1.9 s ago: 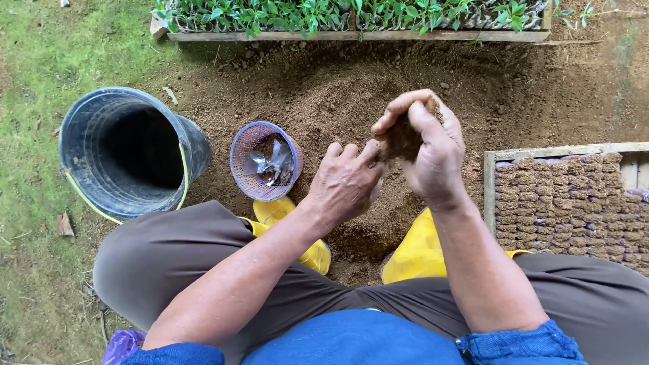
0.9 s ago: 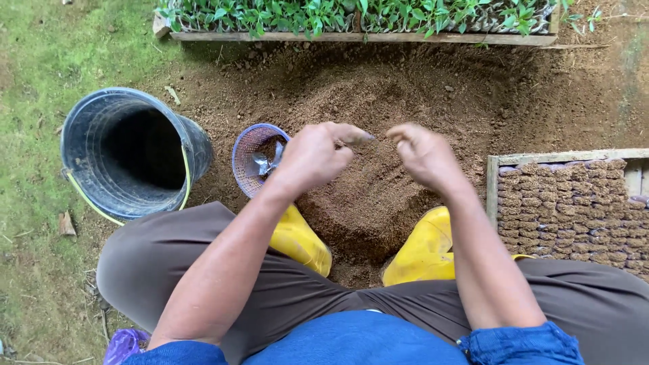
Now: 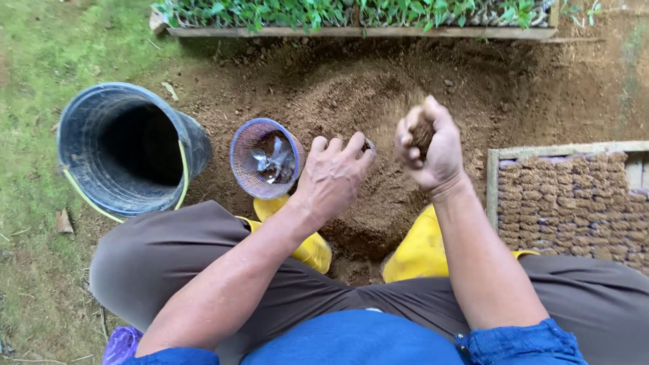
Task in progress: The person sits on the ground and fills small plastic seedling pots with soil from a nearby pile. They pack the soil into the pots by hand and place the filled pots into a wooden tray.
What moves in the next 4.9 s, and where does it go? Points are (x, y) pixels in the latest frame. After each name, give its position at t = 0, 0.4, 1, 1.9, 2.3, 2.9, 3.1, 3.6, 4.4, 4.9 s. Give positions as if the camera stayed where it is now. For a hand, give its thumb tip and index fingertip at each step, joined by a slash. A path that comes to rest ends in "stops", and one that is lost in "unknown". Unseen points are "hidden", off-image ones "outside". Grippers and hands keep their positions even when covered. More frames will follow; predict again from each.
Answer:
small plastic seedling pot: (367, 150) (378, 155) (363, 146) (371, 138) (373, 139) (362, 136) (361, 138) (365, 133) (365, 140) (382, 165)
left hand: (350, 160)/(362, 154) (360, 169)/(371, 167) (355, 159)/(361, 154) (372, 162)/(374, 126) (378, 158)/(381, 126) (375, 151)/(374, 120) (375, 154)/(375, 121) (373, 152)/(371, 120) (370, 157)/(371, 125) (384, 184)/(388, 155)
right hand: (429, 99)/(415, 126) (434, 93)/(417, 134) (374, 156)/(358, 124) (360, 148)/(358, 127) (361, 155)/(356, 134) (405, 133)/(363, 125) (409, 129)/(367, 127) (403, 119)/(380, 113) (388, 139)/(383, 152) (436, 86)/(417, 137)

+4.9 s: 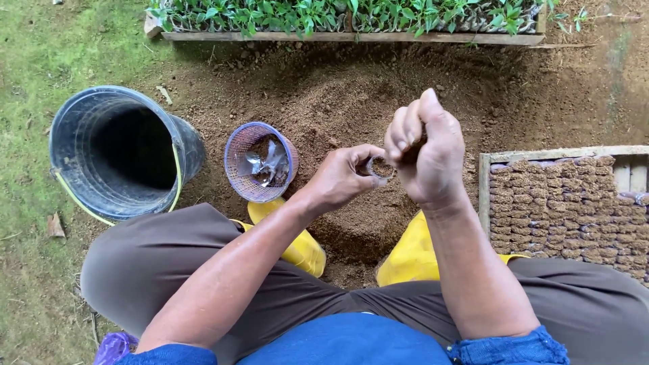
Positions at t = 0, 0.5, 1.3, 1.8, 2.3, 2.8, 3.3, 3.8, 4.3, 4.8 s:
small plastic seedling pot: (381, 168) (381, 155) (358, 138) (359, 139) (358, 141) (331, 128) (506, 162) (615, 183) (602, 193) (591, 194)
left hand: (383, 187)/(388, 159) (385, 179)/(384, 155) (369, 160)/(375, 133) (372, 160)/(378, 134) (363, 158)/(367, 104) (332, 156)/(345, 89) (355, 152)/(348, 105) (328, 154)/(321, 128) (323, 157)/(318, 137) (321, 158)/(315, 138)
right hand: (435, 91)/(417, 140) (432, 107)/(367, 128) (400, 127)/(354, 144) (412, 121)/(362, 139) (390, 140)/(377, 100) (346, 144)/(348, 125) (532, 113)/(540, 115) (615, 187)/(615, 180) (612, 205)/(602, 184) (604, 208)/(588, 186)

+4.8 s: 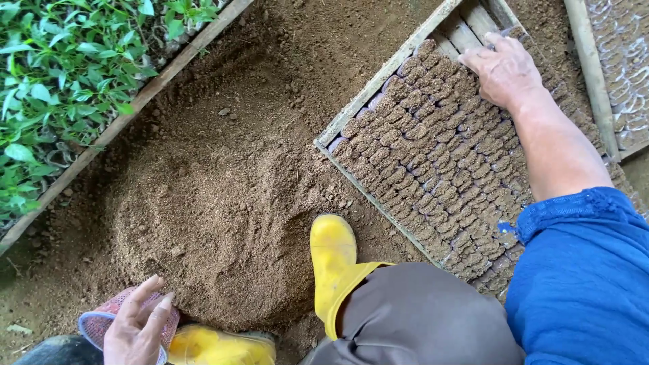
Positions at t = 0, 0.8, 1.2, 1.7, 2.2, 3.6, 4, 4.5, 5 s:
small plastic seedling pot: (473, 63) (473, 48) hidden hidden hidden hidden hidden hidden hidden
left hand: (170, 305)/(157, 281) (168, 302)/(156, 279) (120, 315)/(116, 291) (122, 353)/(101, 323) (162, 332)/(149, 310) (178, 331)/(164, 307) (178, 330)/(165, 308) (182, 334)/(170, 310) (185, 331)/(172, 309)
right hand: (493, 68)/(465, 57) (499, 65)/(467, 41) (480, 33)/(470, 20) (462, 30)/(464, 12) (429, 55)/(446, 56) (436, 62)/(445, 69) (436, 55)/(460, 63) (440, 65)/(469, 70) (431, 61)/(439, 62)

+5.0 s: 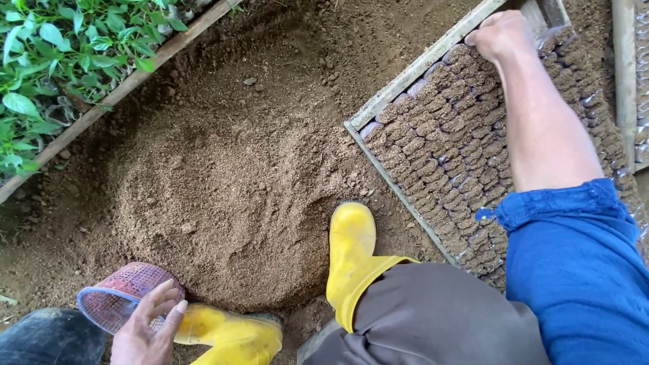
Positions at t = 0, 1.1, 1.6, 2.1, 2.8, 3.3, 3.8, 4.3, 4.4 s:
small clear plastic seedling bag: hidden hidden hidden hidden hidden hidden (155, 253) (121, 272) (119, 270)
left hand: (185, 308)/(171, 285) (186, 310)/(169, 287) (176, 307)/(161, 281) (60, 355)/(15, 318) (163, 265)/(160, 258) (171, 264)/(164, 255) (146, 257)/(153, 253) (113, 287)/(119, 269) (114, 284)/(120, 271)
right hand: (466, 41)/(475, 44) (531, 29)/(513, 16) (522, 29)/(513, 25) (306, 94)/(289, 69) (172, 237)/(178, 236) (175, 229)/(175, 229) (171, 226)/(166, 226) (119, 271)/(129, 258) (115, 269)/(132, 258)

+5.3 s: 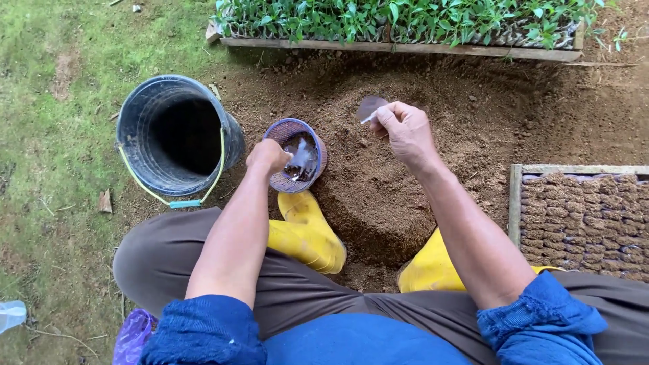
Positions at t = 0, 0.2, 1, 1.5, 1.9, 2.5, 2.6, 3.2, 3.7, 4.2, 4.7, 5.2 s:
small clear plastic seedling bag: (371, 109) (362, 119) (365, 112) (363, 129) (362, 129) (362, 124) (363, 127) (369, 119) (366, 127) (366, 119) stops
left hand: (289, 155)/(280, 155) (293, 119)/(280, 111) (362, 114)/(359, 108) (360, 111)/(362, 123) (358, 104)/(365, 120) (357, 101)/(361, 125) (359, 104)/(364, 127) (356, 101)/(363, 116) (363, 105)/(365, 125) (361, 101)/(363, 119) stops
right hand: (375, 108)/(372, 119) (370, 117)/(368, 129) (367, 107)/(365, 110) (366, 107)/(363, 130) (366, 107)/(363, 122) (369, 103)/(366, 119) (367, 105)/(363, 122) (381, 97)/(375, 114) (371, 102)/(368, 124) (375, 97)/(370, 117) (368, 104)/(367, 110) (367, 102)/(365, 119)

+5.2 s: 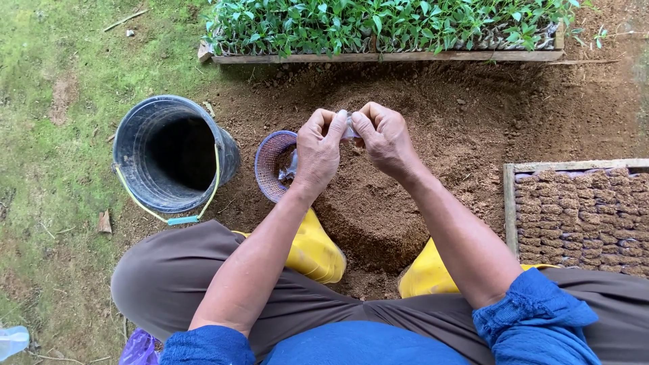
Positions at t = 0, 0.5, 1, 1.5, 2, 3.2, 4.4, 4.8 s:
small clear plastic seedling bag: (350, 128) (349, 125) (348, 125) (352, 129) (369, 117) (349, 112) (348, 123) (354, 112)
left hand: (346, 111)/(349, 124) (343, 111)/(344, 120) (344, 111)/(346, 123) (343, 112)/(347, 130) (354, 121)/(356, 108) (347, 118)/(341, 125) (353, 125)/(346, 129) (336, 110)/(346, 122)
right hand: (351, 113)/(351, 129) (353, 114)/(355, 124) (357, 111)/(355, 134) (353, 114)/(355, 120) (365, 115)/(358, 130) (360, 115)/(363, 119) (359, 112)/(357, 110) (365, 105)/(365, 109)

